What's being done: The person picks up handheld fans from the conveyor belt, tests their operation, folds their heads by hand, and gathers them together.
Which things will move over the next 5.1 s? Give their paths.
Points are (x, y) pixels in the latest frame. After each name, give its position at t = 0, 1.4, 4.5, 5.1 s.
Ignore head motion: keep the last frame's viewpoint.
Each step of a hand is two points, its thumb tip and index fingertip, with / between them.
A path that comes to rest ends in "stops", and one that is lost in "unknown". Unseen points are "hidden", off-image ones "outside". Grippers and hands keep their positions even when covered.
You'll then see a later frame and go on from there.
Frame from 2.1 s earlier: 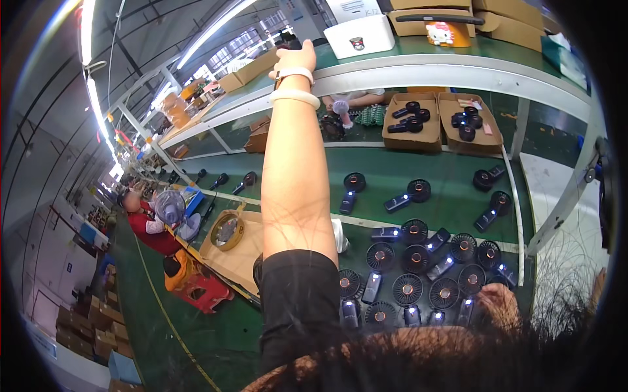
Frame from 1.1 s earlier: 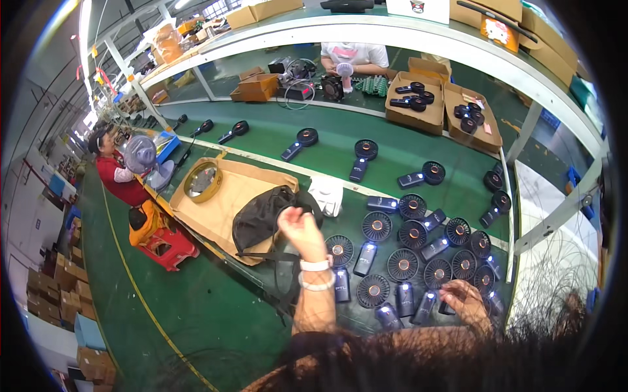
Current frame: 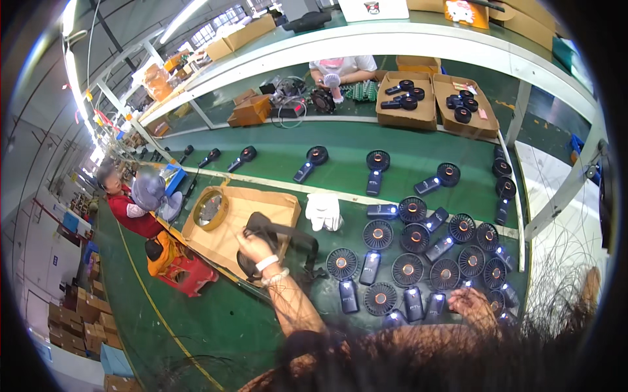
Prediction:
black fabric pouch: (259, 243) (266, 231) (270, 234) (270, 234)
navy handheld fan: (376, 171) (376, 171) (376, 171) (460, 183)
left hand: (248, 236)/(246, 228) (270, 284)/(260, 283) (232, 252)/(205, 149) (371, 290)/(368, 266)
right hand: (456, 304)/(454, 293) (435, 312)/(432, 301) unknown

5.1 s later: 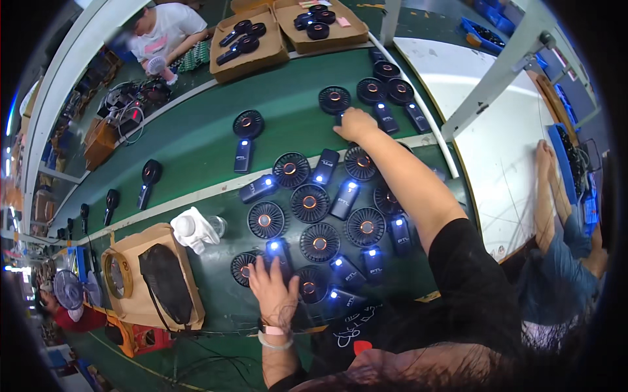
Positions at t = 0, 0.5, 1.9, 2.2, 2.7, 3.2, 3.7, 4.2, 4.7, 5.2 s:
navy handheld fan: (339, 109) (330, 175) (321, 233) (316, 232) (294, 246) (296, 253) (305, 245) (305, 258) (269, 270) (266, 272)
navy handheld fan: (368, 242) (368, 242) (368, 242) (368, 242) (368, 242) (372, 251) (364, 240) (360, 242) (289, 267) (282, 268)
navy handheld fan: (332, 255) (332, 255) (332, 255) (332, 255) (332, 255) (332, 255) (332, 255) (332, 255) (332, 255) (346, 253)
left hand: (295, 279)/(276, 258) (286, 273)/(265, 258) (340, 271)/(309, 246) (338, 275)/(315, 245) (288, 287)/(317, 255) (285, 288)/(315, 258) (326, 288)/(309, 250) (341, 299)/(334, 268) (303, 316)/(291, 264) (303, 313)/(289, 265)
right hand: (339, 129)/(349, 117) (334, 205)/(328, 184) (333, 244)/(336, 239) (363, 253)/(363, 251) (434, 269)/(435, 244) (368, 266)/(367, 250) (363, 256)/(361, 235) (357, 256)/(353, 238) (370, 262)/(377, 257) (357, 278)/(355, 246)

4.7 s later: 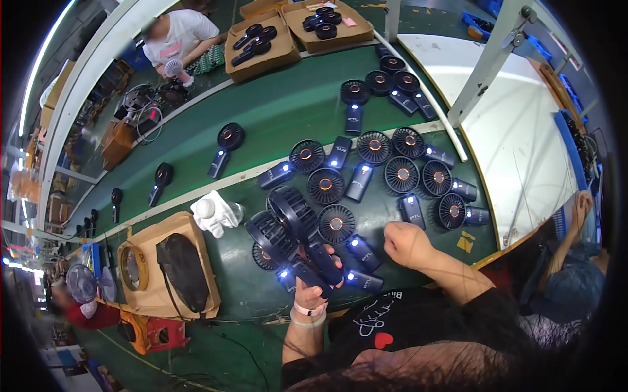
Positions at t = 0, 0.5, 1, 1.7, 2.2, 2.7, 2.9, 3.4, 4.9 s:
navy handheld fan: (286, 253) (283, 255) (302, 260) (321, 261) (304, 262) (294, 262) (298, 260) (298, 251) (268, 252)
navy handheld fan: (306, 233) (299, 235) (320, 236) (341, 241) (333, 248) (322, 248) (327, 246) (329, 234) (249, 221)
navy handheld fan: (348, 237) (361, 237) (370, 220) (371, 214) (350, 228) (339, 233) (341, 233) (341, 221) (252, 52)
navy handheld fan: (225, 148) (225, 148) (225, 148) (225, 148) (225, 148) (225, 148) (225, 148) (225, 148) (283, 115)
left hand: (320, 292)/(308, 242) (320, 289)/(306, 243) (344, 290)/(331, 246) (360, 289)/(345, 239) (338, 300)/(348, 248) (326, 297)/(337, 248) (326, 296)/(339, 248) (336, 283)/(343, 236) (300, 285)/(304, 233)
right hand: (385, 242)/(391, 236) (373, 261)/(369, 230) (373, 238)/(366, 216) (371, 236)/(367, 213) (369, 272)/(365, 230) (379, 247)/(382, 238) (373, 232)/(369, 225) (370, 222)/(368, 199) (303, 143)/(304, 134)

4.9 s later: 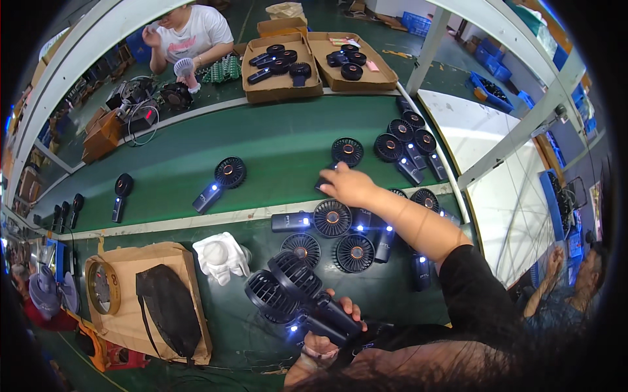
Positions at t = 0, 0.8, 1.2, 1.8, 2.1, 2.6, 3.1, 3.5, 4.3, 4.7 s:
navy handheld fan: (291, 309) (297, 305) (303, 301) (314, 302) (316, 301) (314, 303) (296, 313) (298, 313) (366, 263) (368, 268)
navy handheld fan: (313, 293) (316, 291) (318, 287) (329, 284) (331, 285) (329, 286) (319, 304) (322, 301) (399, 267) (406, 270)
navy handheld fan: (339, 165) (359, 216) (365, 267) (366, 260) (363, 259) (363, 257) (342, 288) (345, 288) (424, 270) (425, 267)
left hand: (329, 344)/(331, 291) (334, 333)/(335, 283) (344, 324)/(334, 278) (359, 321)/(339, 277) (361, 321)/(342, 274) (359, 321)/(342, 273) (328, 340)/(339, 287) (329, 340)/(343, 287) (387, 323)/(356, 293) (387, 313)/(365, 290)
right hand: (323, 189)/(323, 179) (361, 251)/(350, 196) (369, 265)/(361, 240) (366, 265)/(362, 241) (364, 264)/(360, 242) (362, 265)/(359, 242) (365, 286)/(346, 272) (365, 288)/(349, 271) (417, 278)/(366, 271) (419, 264)/(371, 271)

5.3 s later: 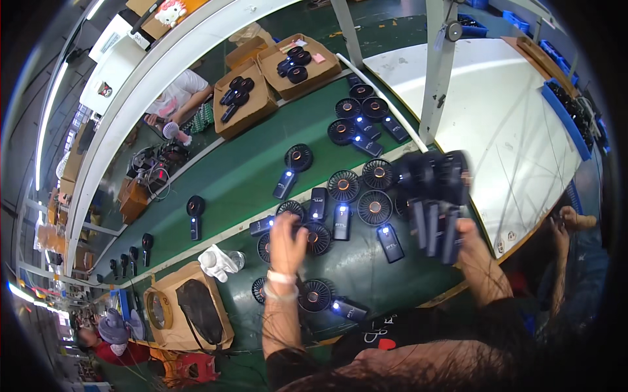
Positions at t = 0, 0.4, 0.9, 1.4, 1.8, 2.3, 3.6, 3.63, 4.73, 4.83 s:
navy handheld fan: (415, 198) (453, 161) (475, 136) (468, 126) stops
navy handheld fan: (432, 198) (476, 161) (500, 137) stops
navy handheld fan: (452, 201) (496, 171) (484, 135) stops
navy handheld fan: (292, 170) (292, 170) (301, 171) (256, 235) (259, 296) (277, 302) (271, 318) (272, 319) (291, 289) (290, 287)
navy handheld fan: (330, 302) (330, 302) (330, 302) (330, 302) (328, 301) (351, 287) (361, 282) stops
navy handheld fan: (265, 295) (265, 295) (265, 295) (265, 295) (265, 295) (265, 295) (285, 300) (288, 294) (305, 258) (307, 258)
left hand: (303, 231)/(295, 218) (267, 218)/(263, 223) (302, 188)/(289, 181) (264, 268)/(269, 228) (247, 318)/(251, 294) (270, 323)/(257, 301) (251, 331)/(236, 319) (252, 330)/(236, 319) (284, 308)/(272, 297) (287, 310)/(277, 298)
right hand: (459, 223)/(422, 208) (489, 185)/(494, 175) (483, 149)/(495, 141) (437, 214)/(435, 199) (349, 324)/(332, 312) (383, 282)/(372, 268) (312, 324)/(294, 302) (314, 324)/(295, 299) (307, 276)/(302, 256) (308, 276)/(303, 256)

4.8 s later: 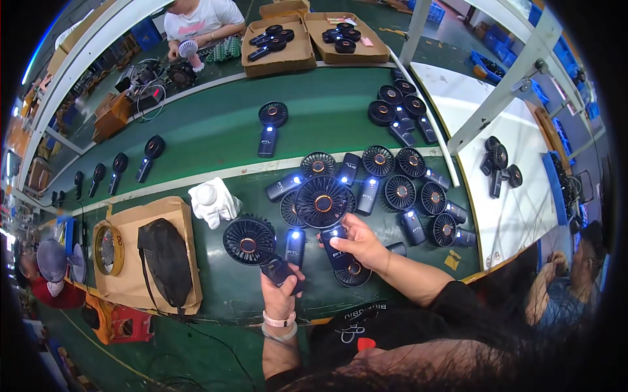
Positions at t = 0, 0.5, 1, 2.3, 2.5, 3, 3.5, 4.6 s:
navy handheld fan: (262, 254) (271, 264) (246, 282) (252, 273) (257, 272) (263, 275) (291, 232) (400, 210)
navy handheld fan: (330, 221) (332, 223) (262, 265) (271, 257) (278, 256) (283, 259) (311, 242) (424, 210)
navy handheld fan: (297, 226) (297, 226) (298, 225) (324, 228) (327, 224) (301, 241) (330, 252) (439, 215)
left hand: (293, 276)/(279, 261) (308, 291)/(299, 268) (276, 312)/(267, 271) (283, 305)/(271, 262) (289, 305)/(279, 261) (293, 305)/(298, 257) (340, 284)/(300, 254) (320, 225)/(321, 214)
right hand: (331, 241)/(326, 218) (333, 241)/(329, 220) (298, 269)/(290, 253) (326, 248)/(319, 229) (327, 246)/(319, 225) (318, 274)/(309, 242) (322, 289)/(301, 253) (442, 241)/(409, 224)

